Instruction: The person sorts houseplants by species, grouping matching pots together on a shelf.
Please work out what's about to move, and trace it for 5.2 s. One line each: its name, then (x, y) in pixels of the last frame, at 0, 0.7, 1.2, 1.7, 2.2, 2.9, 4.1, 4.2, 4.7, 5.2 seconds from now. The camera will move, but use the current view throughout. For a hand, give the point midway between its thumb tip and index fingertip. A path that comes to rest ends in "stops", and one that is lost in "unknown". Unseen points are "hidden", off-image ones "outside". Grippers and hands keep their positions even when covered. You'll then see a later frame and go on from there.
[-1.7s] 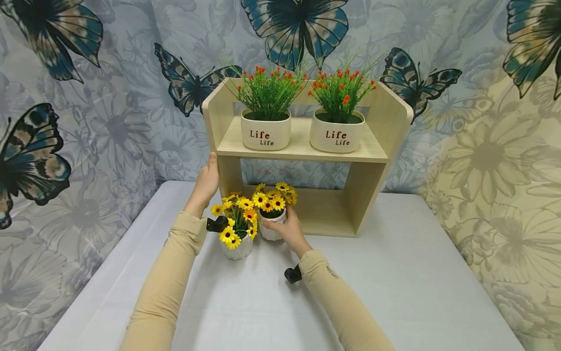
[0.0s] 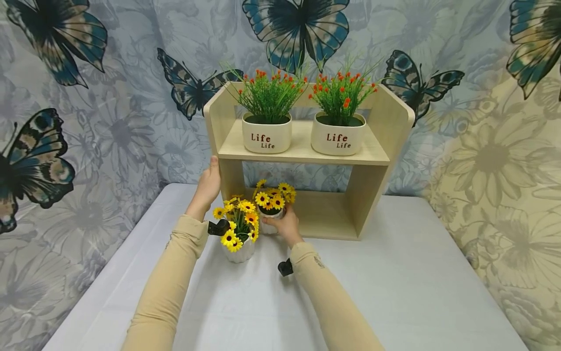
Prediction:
right hand: (279, 209) (281, 210) (286, 212) (284, 221) (271, 233) (258, 239) (241, 239) (239, 239) (241, 239) (245, 237)

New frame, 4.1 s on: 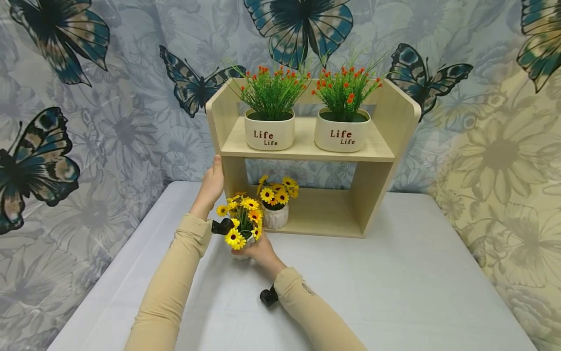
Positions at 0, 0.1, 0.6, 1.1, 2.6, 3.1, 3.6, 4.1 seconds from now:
white pot of yellow sunflowers: (241, 227) (241, 227) (241, 227) (242, 229) (294, 228) (318, 217) (331, 213) (333, 208)
right hand: (244, 236) (243, 237) (244, 237) (248, 235) (302, 236) (327, 224) (337, 218) (340, 213)

